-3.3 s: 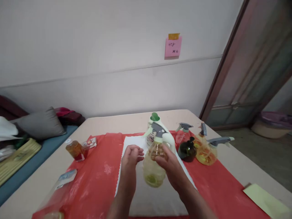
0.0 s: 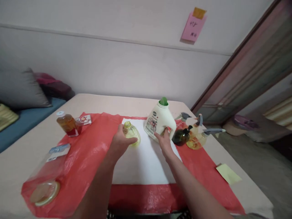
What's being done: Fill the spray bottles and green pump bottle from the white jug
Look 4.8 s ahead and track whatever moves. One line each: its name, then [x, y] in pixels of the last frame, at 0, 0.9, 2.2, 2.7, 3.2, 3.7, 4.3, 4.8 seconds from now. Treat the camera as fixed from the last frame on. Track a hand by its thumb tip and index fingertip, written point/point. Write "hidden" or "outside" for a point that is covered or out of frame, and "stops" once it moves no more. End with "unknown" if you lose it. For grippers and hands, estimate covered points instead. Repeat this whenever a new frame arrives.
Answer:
clear yellow spray bottle body: [132, 134] [135, 146] [132, 148] stops
white jug with green spout: [160, 122] hidden [189, 152] stops
left hand: [136, 138]/[129, 129] [136, 153]/[135, 137] [148, 137]/[154, 140] [148, 137]/[155, 139] stops

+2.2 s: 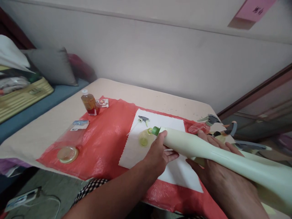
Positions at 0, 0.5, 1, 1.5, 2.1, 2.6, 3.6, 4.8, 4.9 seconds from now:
right hand: [189, 155]/[199, 131] [190, 155]/[197, 131] [192, 152]/[195, 130] [198, 152]/[195, 132] [199, 152]/[196, 131] [197, 152]/[197, 132] [205, 156]/[198, 131] [201, 156]/[198, 132] [201, 156]/[198, 132]

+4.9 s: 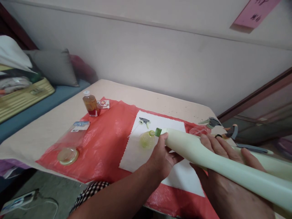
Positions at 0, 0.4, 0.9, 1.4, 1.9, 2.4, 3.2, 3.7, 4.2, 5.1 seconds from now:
white jug with green spout: [220, 163] [220, 163] [220, 163] [221, 164] [223, 165] [223, 165] [224, 165] [222, 164] [222, 165] [212, 143]
left hand: [167, 133]/[176, 135] [167, 133]/[176, 135] [167, 133]/[176, 135] [166, 134]/[176, 135] [166, 134]/[178, 136] [166, 133]/[178, 135] [165, 133]/[177, 134] [164, 132]/[177, 133] [163, 133]/[177, 133] [165, 123]/[170, 125]
right hand: [204, 160]/[202, 136] [209, 161]/[198, 136] [209, 162]/[197, 137] [210, 162]/[194, 137] [210, 163]/[195, 136] [211, 164]/[195, 133] [213, 166]/[194, 133] [212, 169]/[192, 132] [205, 161]/[193, 133] [188, 141]/[214, 123]

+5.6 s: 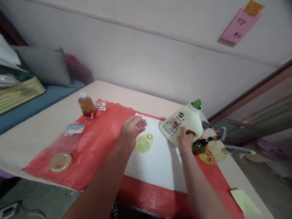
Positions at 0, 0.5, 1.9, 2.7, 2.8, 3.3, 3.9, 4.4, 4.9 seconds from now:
clear yellow spray bottle body: [144, 144] [144, 144] [144, 144] [145, 142] [145, 142] [158, 143] [165, 146] [168, 150] [166, 149]
gray and pale green trigger spray head: [141, 124] [141, 124] [141, 124] [202, 144] [197, 144] [175, 143] [177, 135] [181, 138] [180, 138]
left hand: [142, 115]/[142, 118] [140, 114]/[139, 117] [149, 121]/[147, 123] [148, 150]/[146, 131] [148, 152]/[147, 135] [160, 152]/[161, 140] [165, 154]/[168, 141] [180, 158]/[176, 140] [177, 155]/[172, 147]
right hand: [183, 126]/[186, 124] [173, 134]/[180, 131] [177, 137]/[171, 134] [201, 137]/[204, 129] [195, 138]/[200, 129] [179, 144]/[183, 127] [178, 138]/[189, 127] [178, 138]/[179, 138] [181, 139]/[178, 136]

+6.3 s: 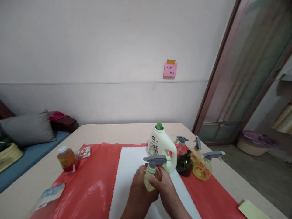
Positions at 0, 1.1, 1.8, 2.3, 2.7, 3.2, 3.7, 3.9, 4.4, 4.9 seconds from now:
clear yellow spray bottle body: [149, 179] [151, 186] [177, 184] [194, 183] stops
gray and pale green trigger spray head: [154, 161] [154, 160] [183, 166] [204, 170] [202, 170] stops
left hand: [157, 187]/[152, 172] [160, 190]/[153, 173] [153, 212]/[151, 187] outside/[152, 211] outside outside outside outside outside outside
right hand: [150, 175]/[147, 162] [150, 169]/[147, 164] unknown

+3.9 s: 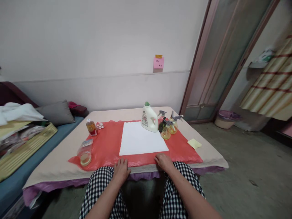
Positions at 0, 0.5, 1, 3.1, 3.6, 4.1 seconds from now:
left hand: [128, 170]/[127, 161] [129, 167]/[129, 164] [129, 169]/[129, 165] [151, 215]/[149, 209] [150, 205]/[152, 203] unknown
right hand: [154, 159]/[156, 158] [154, 161]/[156, 159] [155, 161]/[156, 159] [149, 205]/[146, 205] [150, 200]/[147, 199] [154, 167]/[150, 165]

